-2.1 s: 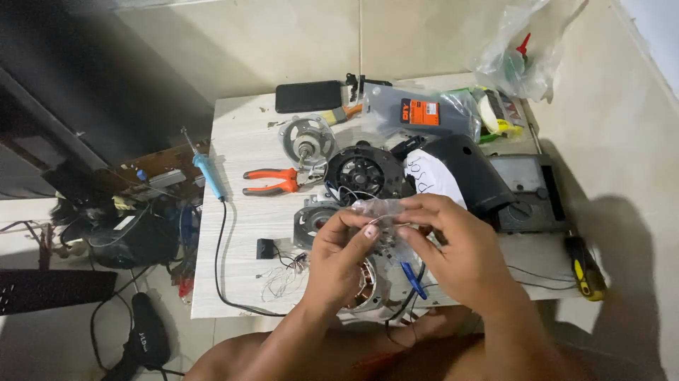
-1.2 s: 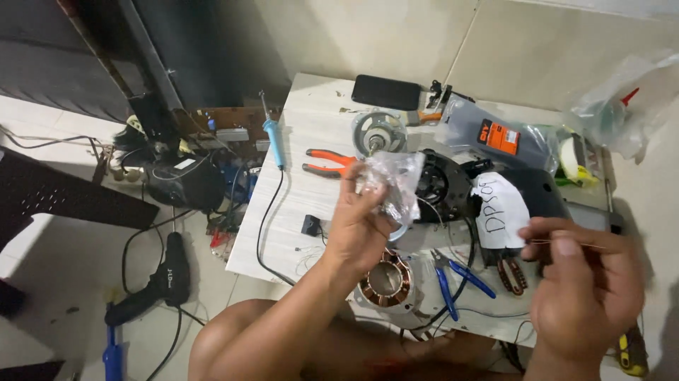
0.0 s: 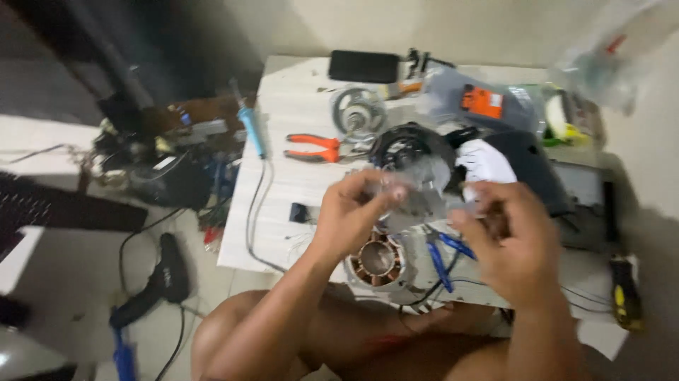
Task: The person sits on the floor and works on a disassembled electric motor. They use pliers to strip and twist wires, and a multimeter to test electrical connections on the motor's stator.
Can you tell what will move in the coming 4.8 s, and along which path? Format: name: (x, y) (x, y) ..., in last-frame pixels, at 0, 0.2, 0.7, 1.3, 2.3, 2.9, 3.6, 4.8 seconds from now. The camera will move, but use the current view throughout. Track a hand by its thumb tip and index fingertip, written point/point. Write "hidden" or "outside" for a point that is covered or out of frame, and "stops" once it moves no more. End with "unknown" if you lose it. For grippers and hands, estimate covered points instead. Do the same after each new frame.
clear plastic bag of small parts: (414, 196) (333, 145) (317, 172) (307, 168) stops
small thermal fuse with wire leads: hidden hidden hidden (432, 225) (453, 225) (451, 227) (362, 225) (336, 242)
left hand: (403, 190)/(402, 187) (306, 144)/(310, 132) (303, 163)/(297, 155) (434, 231)/(431, 212) (434, 226)/(434, 221) (442, 228)/(438, 227) (353, 221)/(355, 217) (328, 240)/(337, 231)
right hand: (458, 213)/(470, 191) (525, 201)/(506, 172) (476, 201)/(479, 198) (440, 215)/(444, 208) (496, 214)/(500, 205) (458, 216)/(459, 219) (579, 310)/(581, 314) (481, 290)/(522, 290)

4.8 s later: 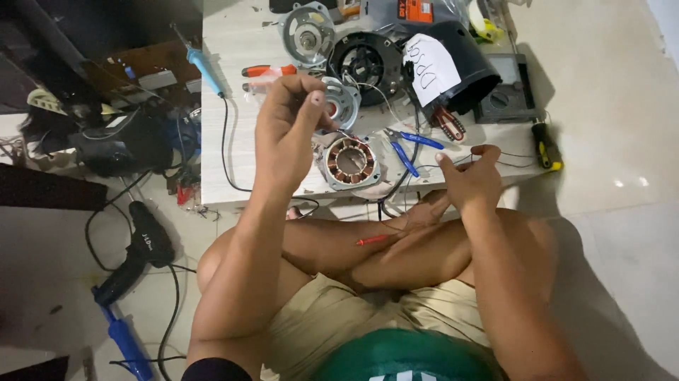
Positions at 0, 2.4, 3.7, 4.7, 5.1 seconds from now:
small thermal fuse with wire leads: (321, 95) hidden hidden (382, 118) (389, 123)
red multimeter probe: (372, 240) hidden (394, 168) hidden hidden
black multimeter probe: (467, 161) hidden (394, 133) (404, 141) (407, 137)
left hand: (315, 93)/(320, 86) (422, 181)/(423, 182) (364, 114)/(365, 114) (373, 117)/(376, 118) (382, 121)/(383, 121)

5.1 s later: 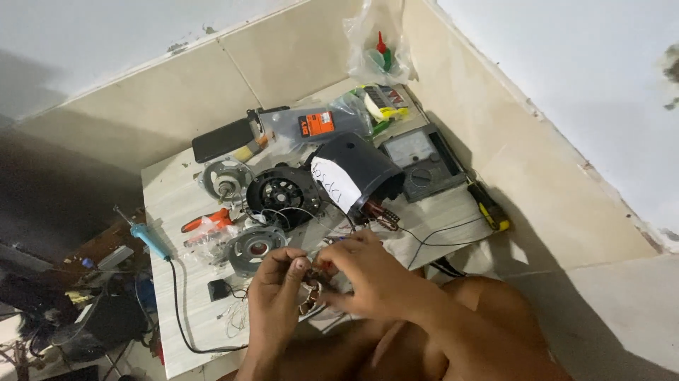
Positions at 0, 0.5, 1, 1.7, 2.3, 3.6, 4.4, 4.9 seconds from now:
small thermal fuse with wire leads: (309, 259) hidden hidden hidden (222, 276) (264, 265) (263, 262) (317, 241)
red multimeter probe: hidden (488, 174) (423, 222) (333, 288) (326, 274) (332, 267) (331, 267) (343, 232)
black multimeter probe: (321, 279) (488, 201) (338, 344) (307, 323) (284, 307) (295, 309) (295, 308) (360, 248)
black motor housing with white paper label: (356, 173) (346, 174) (330, 170) stops
left hand: (300, 261)/(303, 258) (384, 210)/(385, 205) (327, 203)/(336, 209) (232, 258)/(224, 250) (211, 278)/(209, 278) (252, 274)/(248, 271) (254, 269)/(256, 265) (309, 244)/(312, 235)
right hand: (318, 303)/(320, 262) (461, 209)/(478, 168) (340, 359)/(313, 324) (330, 343)/(311, 333) (318, 317)/(304, 304) (320, 298)/(309, 294) (319, 297)/(308, 295) (344, 254)/(338, 230)

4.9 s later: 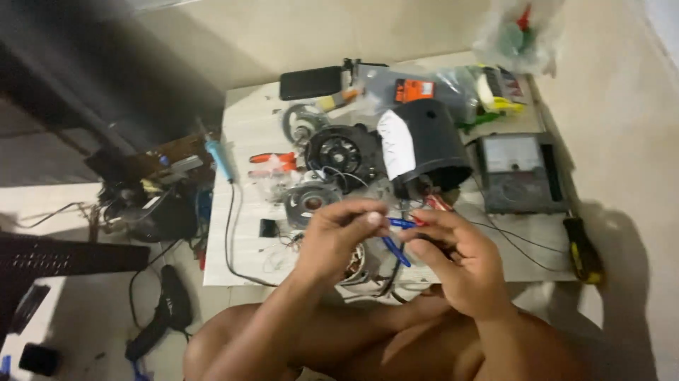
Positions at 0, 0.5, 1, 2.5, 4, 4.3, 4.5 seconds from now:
small thermal fuse with wire leads: (386, 218) (388, 232) (386, 241) (394, 252) hidden hidden hidden
red multimeter probe: (420, 220) (416, 218) (412, 225) (407, 234) hidden hidden hidden
black multimeter probe: (433, 243) (434, 241) (424, 246) (426, 256) hidden hidden hidden
left hand: (378, 218)/(383, 210) (381, 232)/(387, 228) (382, 241)/(385, 245) (390, 253)/(391, 259) unknown
right hand: (414, 244)/(415, 216) (409, 242)/(411, 210) (401, 256)/(405, 215) (404, 261)/(404, 240) unknown

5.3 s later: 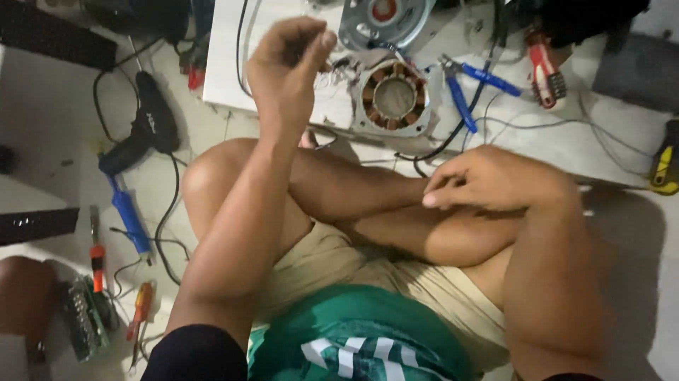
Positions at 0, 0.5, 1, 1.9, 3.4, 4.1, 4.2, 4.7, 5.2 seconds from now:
small thermal fuse with wire leads: hidden hidden (428, 127) (424, 119) (451, 94) (480, 77) (478, 76) (447, 69) (433, 65)
left hand: (331, 37)/(319, 27) (401, 94)/(406, 102) (424, 134)/(423, 134) (413, 118)/(410, 117) (442, 97)/(438, 80) (435, 67)/(441, 54) (430, 77)/(436, 60) (425, 92)/(431, 67) (421, 66)/(426, 44)
right hand: (429, 201)/(426, 200) (425, 197)/(411, 197) (433, 134)/(437, 129) (434, 117)/(438, 118) (455, 123)/(464, 95) (509, 80)/(509, 76) (506, 78)/(507, 75) (472, 60)/(478, 59) (453, 64)/(452, 61)

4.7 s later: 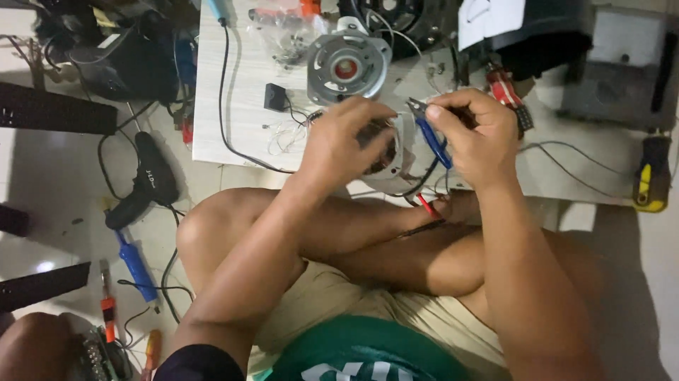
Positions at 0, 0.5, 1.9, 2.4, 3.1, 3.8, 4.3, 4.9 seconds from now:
small thermal fuse with wire leads: (408, 112) (395, 109) (411, 114) (404, 112) (407, 123) hidden hidden (409, 114)
left hand: (390, 136)/(392, 113) (383, 112)/(385, 92) (387, 106)/(394, 98) (389, 107)/(389, 85) (401, 121)/(398, 107) (393, 129)/(394, 123) (404, 129)/(402, 126) (402, 125)/(398, 121)
right hand: (430, 103)/(436, 101) (414, 106)/(414, 103) (442, 127)/(435, 133) (433, 128)/(436, 121) (418, 131)/(417, 127) (413, 143)/(422, 126) (417, 137)/(424, 123) (432, 119)/(430, 112)

